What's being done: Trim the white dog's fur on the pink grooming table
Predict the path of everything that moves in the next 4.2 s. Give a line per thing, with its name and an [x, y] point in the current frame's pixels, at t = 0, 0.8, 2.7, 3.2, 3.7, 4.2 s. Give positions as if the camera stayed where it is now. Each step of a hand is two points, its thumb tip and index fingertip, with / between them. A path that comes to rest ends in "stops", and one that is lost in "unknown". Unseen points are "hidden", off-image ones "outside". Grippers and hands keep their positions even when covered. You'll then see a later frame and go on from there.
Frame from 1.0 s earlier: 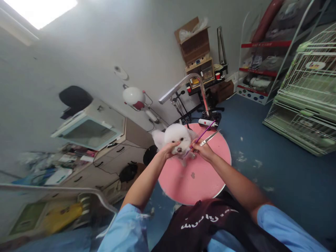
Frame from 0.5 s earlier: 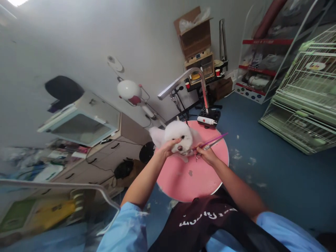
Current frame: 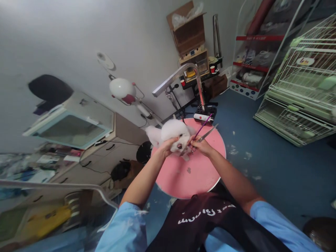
silver grooming scissors: [206, 135] [190, 174] [184, 170] [193, 169] [181, 165] [182, 163]
purple grooming comb: [202, 127] [203, 165] stops
right hand: [188, 140]/[192, 141] [186, 181]/[188, 173] [180, 188]/[180, 176] [185, 176]/[188, 178] [175, 171]/[179, 164] [172, 173]/[179, 166]

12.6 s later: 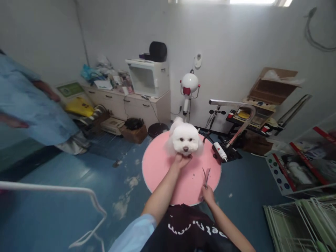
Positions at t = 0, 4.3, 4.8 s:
silver grooming scissors: [206, 179] [186, 157] [187, 158]
right hand: [203, 187]/[200, 189] [172, 163]/[178, 161] [175, 164]/[181, 161]

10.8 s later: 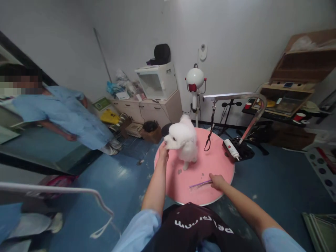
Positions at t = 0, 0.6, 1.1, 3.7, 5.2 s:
silver grooming scissors: hidden hidden [195, 155] hidden [185, 155]
purple grooming comb: [201, 185] [189, 157] [187, 149] [197, 183] [197, 183]
left hand: [171, 142]/[171, 141] [172, 134]/[173, 137] [172, 136]/[173, 139] [184, 140]/[185, 144] [179, 144]/[180, 147]
right hand: [213, 185]/[210, 181] [195, 141]/[195, 144] [196, 143]/[198, 144] unknown

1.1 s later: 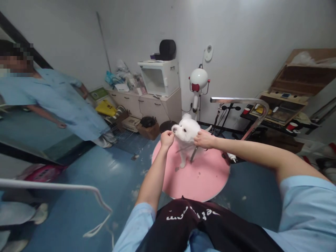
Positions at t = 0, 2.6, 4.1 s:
silver grooming scissors: [193, 154] hidden [184, 153]
purple grooming comb: [186, 148] [191, 181] [191, 181]
left hand: [173, 133]/[173, 136] [185, 139]/[186, 142] [180, 142]/[181, 145]

